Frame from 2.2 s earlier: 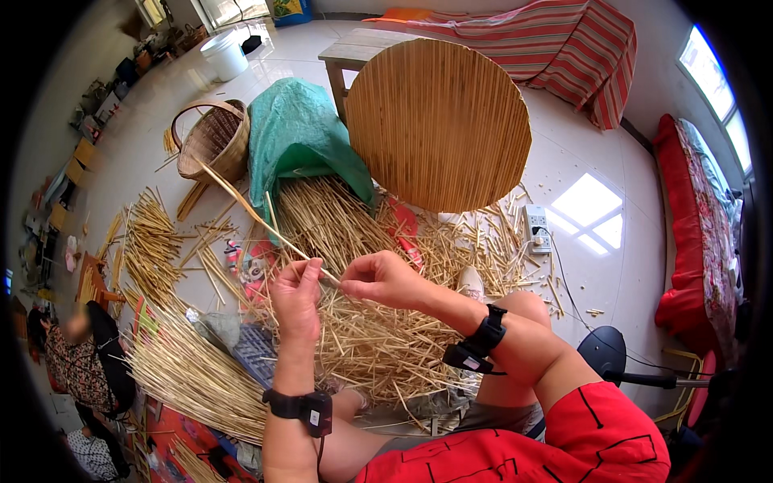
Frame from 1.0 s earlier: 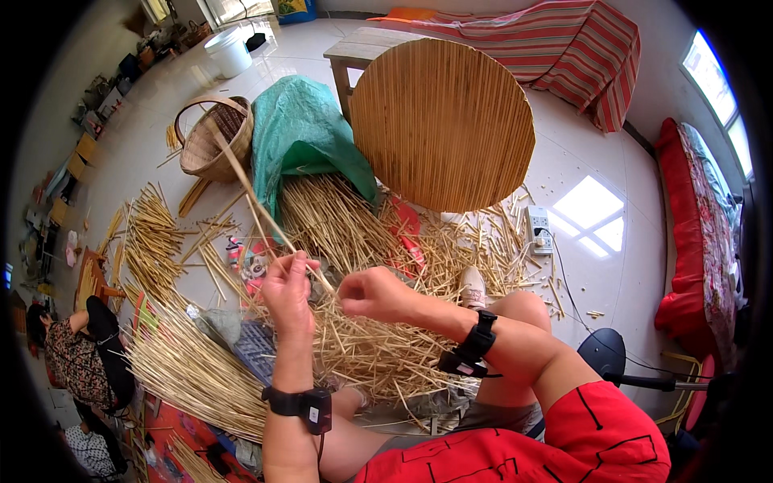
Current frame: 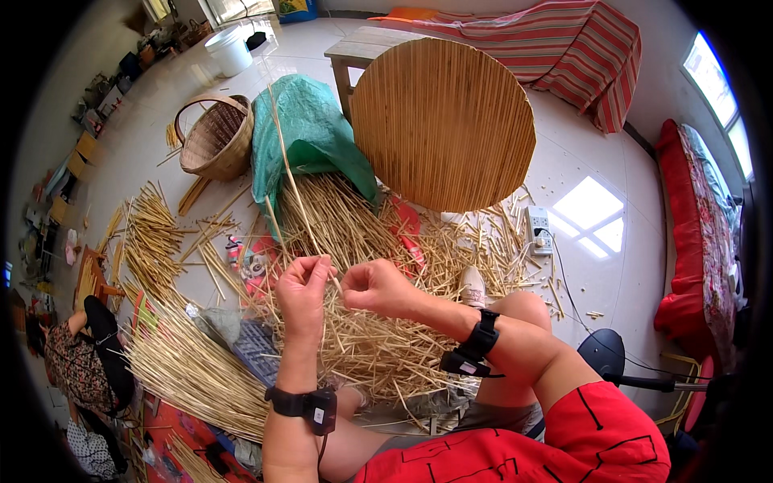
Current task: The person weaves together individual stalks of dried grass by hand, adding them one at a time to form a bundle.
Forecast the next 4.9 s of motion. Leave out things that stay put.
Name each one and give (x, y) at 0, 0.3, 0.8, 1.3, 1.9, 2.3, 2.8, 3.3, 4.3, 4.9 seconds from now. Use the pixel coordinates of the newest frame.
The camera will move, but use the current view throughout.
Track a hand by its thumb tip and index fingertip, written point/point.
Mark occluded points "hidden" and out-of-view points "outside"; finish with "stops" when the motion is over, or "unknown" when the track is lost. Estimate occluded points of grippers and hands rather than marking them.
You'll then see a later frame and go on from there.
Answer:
long dried grass stalk: (292, 184) (258, 200) (255, 203) (260, 198) (272, 190) (273, 194) (273, 194) (249, 195) (343, 184) (352, 181)
thin peeled grass stalk: (279, 235) (262, 241) (248, 246) (251, 243) (262, 240) (265, 240) (257, 243) (248, 245) (326, 248) (328, 243)
left hand: (323, 258)/(326, 261) (309, 255)/(317, 253) (297, 253)/(302, 251) (303, 255)/(310, 251) (311, 257)/(321, 251) (310, 257)/(321, 255) unknown
right hand: (347, 297)/(349, 298) (347, 286)/(346, 292) (347, 306)/(346, 305) (343, 302)/(343, 310) (347, 301)/(349, 309) (346, 307)/(348, 310) (345, 306)/(349, 312) (380, 321)/(385, 320) (360, 256)/(358, 257) (361, 258)/(361, 259)

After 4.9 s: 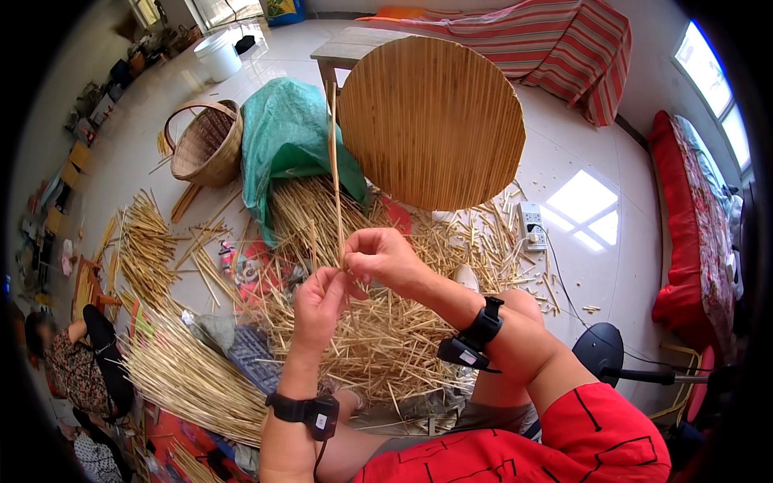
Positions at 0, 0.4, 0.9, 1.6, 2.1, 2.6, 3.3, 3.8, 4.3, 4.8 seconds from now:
long dried grass stalk: (336, 184) (339, 185) (336, 187) (343, 194) (346, 211) (342, 216) (348, 218) (342, 219) (335, 223) (313, 216)
thin peeled grass stalk: (314, 248) (315, 247) (314, 251) (295, 248) (282, 247) (292, 246) (303, 250) (303, 249) (311, 251) hidden
right hand: (347, 261)/(348, 262) (349, 264)/(348, 264) (348, 262)/(350, 263) (353, 235)/(350, 242) (343, 256)/(339, 257) (348, 252)/(346, 256) (353, 253)/(351, 253) (352, 250)/(354, 254) (352, 259)/(353, 261) (392, 304)/(395, 301)

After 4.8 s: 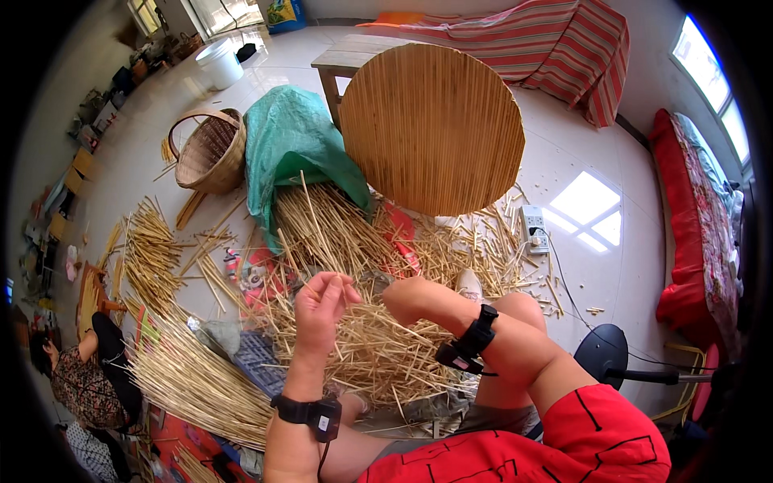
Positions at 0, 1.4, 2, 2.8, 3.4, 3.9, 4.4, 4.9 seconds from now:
long dried grass stalk: (315, 225) (243, 281) (260, 279) hidden hidden hidden hidden hidden
left hand: (336, 278)/(349, 280) (240, 279)/(247, 274) (265, 276)/(271, 273) (215, 413)/(217, 414) (208, 331)/(215, 329) (342, 261)/(346, 267) (347, 279)/(343, 280) (326, 266)/(329, 271)
right hand: (394, 309)/(397, 307) (332, 293)/(327, 325) (340, 263)/(319, 291) (343, 264)/(336, 290) (383, 203)/(365, 225) (411, 189)/(392, 208) (408, 195)/(388, 217) (396, 202)/(379, 226)

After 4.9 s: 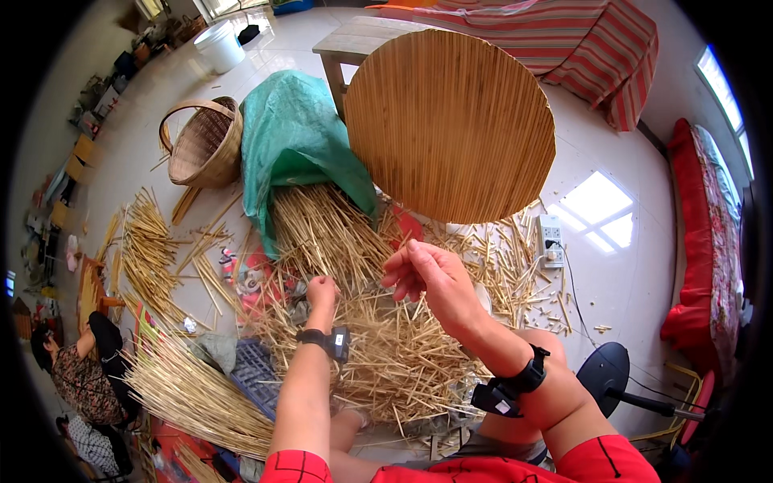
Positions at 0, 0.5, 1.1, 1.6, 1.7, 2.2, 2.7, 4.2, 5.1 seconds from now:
bundle of dried grass stalks: hidden (298, 221) (298, 222) (290, 217) (292, 218) (287, 223) (295, 247) (334, 270) (336, 219)
left hand: (330, 275)/(333, 280) (313, 242)/(309, 234) (320, 247)/(313, 255) (300, 234)/(301, 240) (303, 235)/(301, 243) (296, 243)/(304, 247) (301, 288)/(309, 292) (399, 357)/(403, 374) (291, 296)/(284, 281)
right hand: (415, 242)/(392, 268) (421, 253)/(399, 278) (411, 259)/(390, 283) (399, 262)/(382, 285) (398, 261)/(383, 284) (385, 256)/(371, 278) (349, 280)/(356, 295) (352, 304)/(358, 308) (376, 336)/(373, 338)

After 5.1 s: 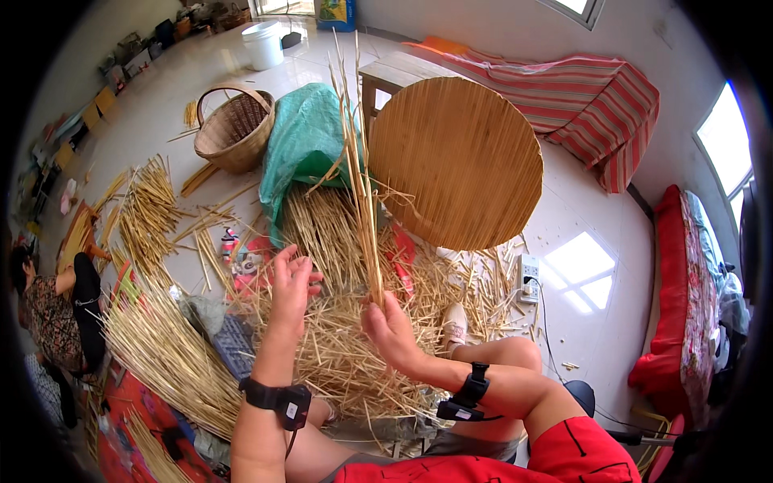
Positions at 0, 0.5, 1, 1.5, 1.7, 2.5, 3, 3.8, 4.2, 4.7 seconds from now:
bundle of dried grass stalks: (361, 199) (290, 251) (378, 181) (407, 191) (374, 197) (388, 196) (387, 195) (386, 192) (383, 190) (366, 190)
dried grass stalk with husk: hidden hidden (318, 206) (354, 162) (378, 180) (367, 190) (370, 190) (386, 186) (365, 184) (250, 163)
left hand: (305, 258)/(298, 248) (240, 231)/(266, 213) (321, 277)/(312, 256) (333, 282)/(335, 277) (349, 292)/(350, 285) (359, 294)/(361, 296) (359, 298)/(360, 297) (362, 299)/(372, 298) (360, 298)/(373, 302) (299, 267)/(314, 270)
right hand: (371, 306)/(367, 308) (359, 347)/(355, 347) (379, 260)/(376, 265) (381, 248)/(379, 250) (362, 265)/(361, 263) (364, 267)/(366, 267) (367, 275)/(366, 276) (368, 272)/(371, 270) (368, 273)/(369, 272) (366, 285)/(367, 281)

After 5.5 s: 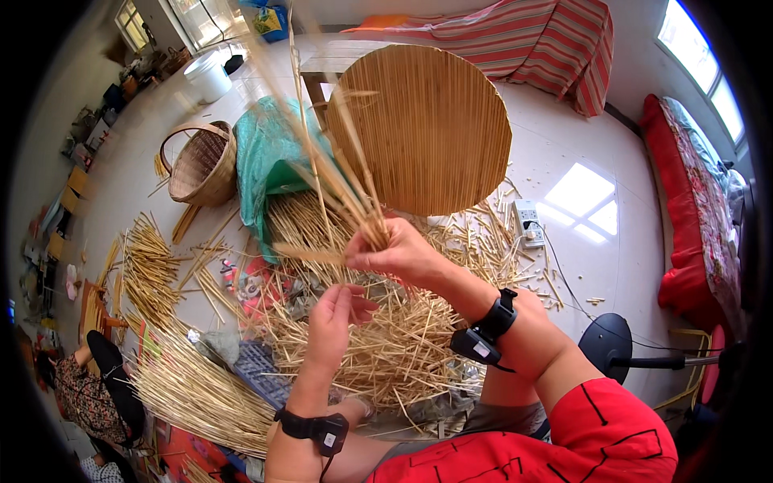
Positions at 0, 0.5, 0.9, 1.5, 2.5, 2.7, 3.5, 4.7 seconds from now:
bundle of dried grass stalks: (338, 169) (298, 196) (395, 141) (324, 175) (338, 170) (340, 170) (333, 175) (364, 140)
dried grass stalk with husk: (315, 169) (237, 190) (308, 185) (301, 194) (321, 194) (322, 197) (314, 199) (317, 190)
left hand: (348, 289)/(364, 291) (296, 276)/(311, 275) (341, 289)/(355, 300) (360, 303)/(361, 286) (353, 293)/(351, 299) (353, 293)/(355, 299) (341, 282)/(346, 285) (342, 288)/(348, 290)
right hand: (350, 261)/(354, 260) (344, 285)/(346, 279) (370, 208)/(369, 211) (343, 265)/(343, 273) (345, 268)/(343, 269) (345, 268)/(346, 272) (338, 271)/(341, 271) (362, 233)/(360, 234)

